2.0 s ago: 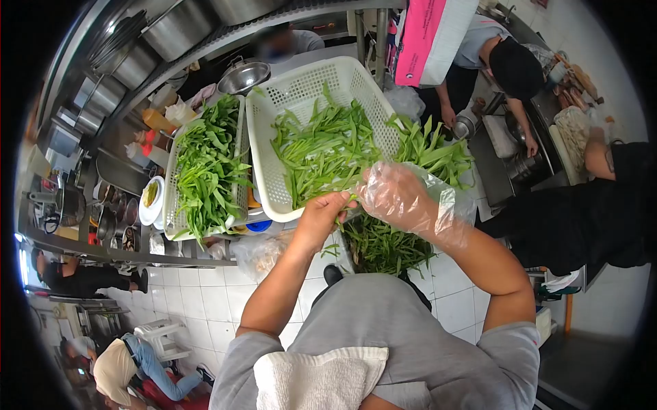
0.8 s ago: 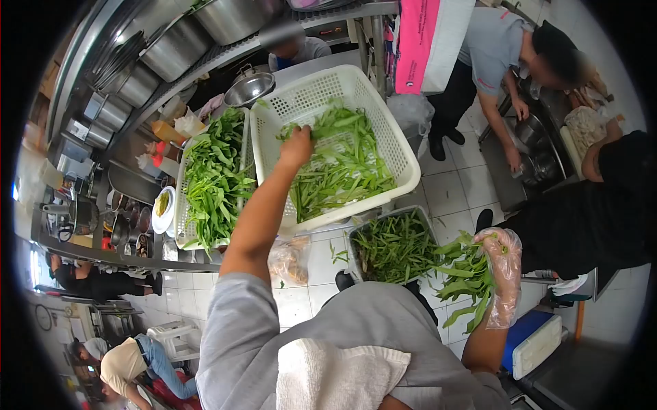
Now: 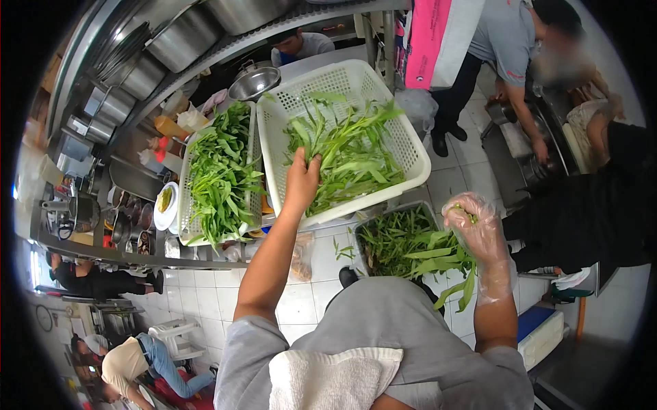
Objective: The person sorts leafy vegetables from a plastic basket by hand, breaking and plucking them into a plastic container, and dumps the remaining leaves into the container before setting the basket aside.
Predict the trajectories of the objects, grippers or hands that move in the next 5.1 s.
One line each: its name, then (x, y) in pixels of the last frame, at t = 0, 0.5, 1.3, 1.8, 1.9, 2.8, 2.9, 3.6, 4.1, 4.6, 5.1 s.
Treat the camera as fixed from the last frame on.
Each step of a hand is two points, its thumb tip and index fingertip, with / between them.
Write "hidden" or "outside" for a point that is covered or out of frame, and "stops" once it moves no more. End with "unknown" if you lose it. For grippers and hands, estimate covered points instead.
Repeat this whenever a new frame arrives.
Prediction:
bunch of leafy greens: (447, 261) (439, 217) (430, 147) (408, 192) (425, 168) (449, 136) (447, 138) (425, 172) (495, 148) (457, 135) (414, 207)
handful of leafy green stalks: (334, 133) (348, 136) (341, 151) (342, 150) (335, 156) (357, 149) (351, 150) (350, 151) (354, 155) (361, 151) (353, 150)
left hand: (320, 154)/(317, 151) (337, 167)/(326, 154) (338, 176)/(336, 168) (335, 169)/(334, 160) (327, 173)/(327, 166) (366, 186)/(354, 169) (363, 185)/(351, 168) (362, 192)/(355, 169) (357, 185)/(354, 170) (361, 186)/(362, 173) (362, 185)/(361, 164)
right hand: (453, 211)/(450, 208) (416, 170)/(419, 160) (372, 179)/(368, 173) (398, 145)/(401, 142) (463, 104)/(457, 107) (388, 169)/(392, 166) (385, 169)/(388, 166) (386, 181)/(383, 168) (549, 99)/(542, 92) (391, 179)/(396, 179) (382, 177)/(381, 167)

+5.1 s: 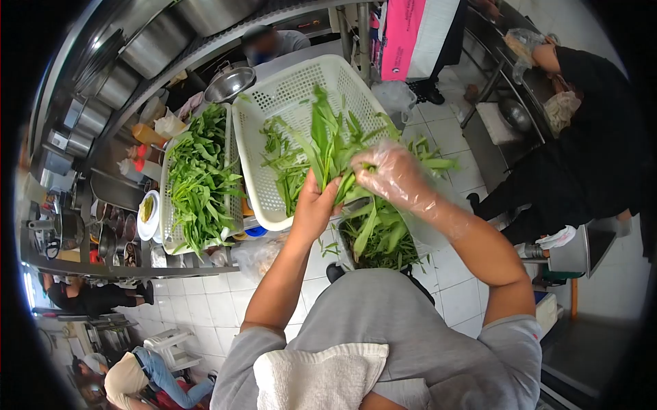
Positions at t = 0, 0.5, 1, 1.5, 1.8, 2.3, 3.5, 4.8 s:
bunch of leafy greens: (395, 200) (450, 175) (450, 118) (431, 127) (416, 153) (444, 188) (185, 171) hidden
handful of leafy green stalks: (328, 146) (339, 151) (354, 160) hidden hidden hidden hidden hidden
left hand: (341, 181)/(338, 159) (338, 176)/(345, 176) (351, 185)/(349, 190) (359, 194)/(358, 197) (375, 214)/(375, 216) (388, 243)/(381, 225) (212, 217)/(206, 213) (310, 215)/(359, 210)
right hand: (360, 172)/(359, 162) (433, 126)/(432, 119) (379, 149)/(376, 144) (368, 180)/(373, 179) (381, 207)/(377, 202) (451, 136)/(450, 134) (158, 187)/(156, 166) (360, 242)/(350, 235)

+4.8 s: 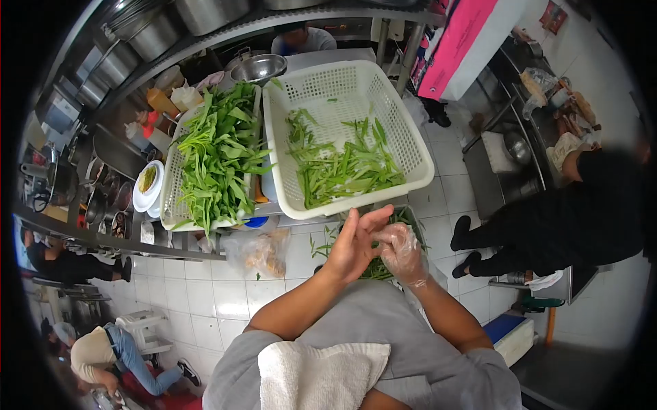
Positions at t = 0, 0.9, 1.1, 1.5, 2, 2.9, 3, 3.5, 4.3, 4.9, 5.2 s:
white perforated plastic basket: (344, 138) (341, 141) (357, 157) (450, 259) (427, 282) (394, 278) (392, 279) (389, 288) (415, 277) (456, 280) (477, 259)
left hand: (349, 206)/(392, 210) (357, 262)/(356, 254) (335, 269)/(335, 262) (350, 285)/(360, 270) (389, 300)/(387, 288) (355, 281)/(361, 283) (350, 279)/(355, 281) (343, 279)/(348, 282) (373, 289)/(379, 274) (373, 288)/(375, 289) (291, 285)/(291, 287)
right hand: (384, 241)/(378, 232) (409, 170)/(399, 173) (431, 195)/(422, 194) (529, 323)/(524, 316) (468, 299)/(474, 298) (412, 237)/(426, 217) (412, 232)/(427, 212) (424, 249)/(439, 231) (482, 334)/(474, 323) (454, 334)/(450, 332) (480, 322)/(484, 322)

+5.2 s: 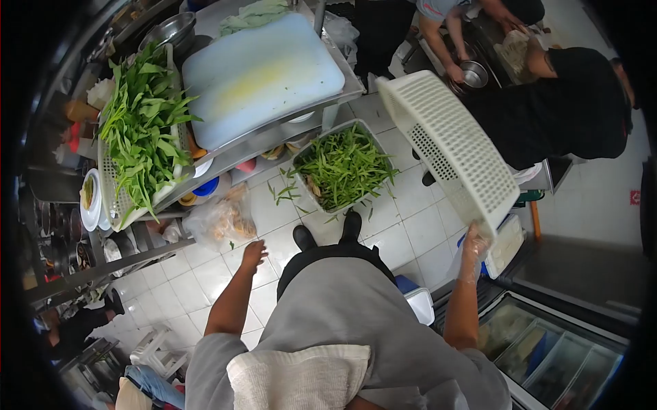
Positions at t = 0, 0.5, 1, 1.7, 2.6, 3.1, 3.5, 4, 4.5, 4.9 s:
white perforated plastic basket: (450, 152) (380, 154) (401, 158) (446, 186) (240, 255) (252, 291) (268, 273) (261, 288) (257, 299) (256, 312)
left hand: (262, 238)/(264, 240) (274, 230)/(276, 231) (267, 234)/(268, 239) (275, 244)/(276, 246) (205, 303)/(198, 294) (242, 344)/(237, 344) (250, 314)/(245, 318) (254, 341)/(250, 341) (265, 356)/(264, 356) (271, 366)/(269, 364)
right hand: (473, 219)/(477, 218) (439, 185)/(453, 168) (485, 187)/(475, 174) (467, 245)/(466, 247) (365, 177)/(387, 175) (329, 180)/(337, 155) (338, 179)/(335, 168) (340, 169)/(344, 151) (371, 167)/(373, 168) (374, 184)/(376, 187)

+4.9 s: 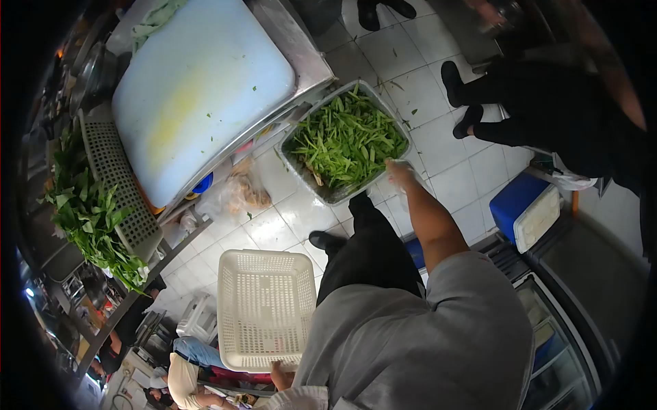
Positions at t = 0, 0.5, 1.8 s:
white perforated plastic basket: (267, 310) (261, 301) (245, 316)
left hand: (281, 360)/(281, 356) (271, 354)/(271, 350) (268, 348)/(261, 343)
right hand: (385, 163)/(389, 164) (344, 167)/(354, 167) (215, 367)/(202, 351)

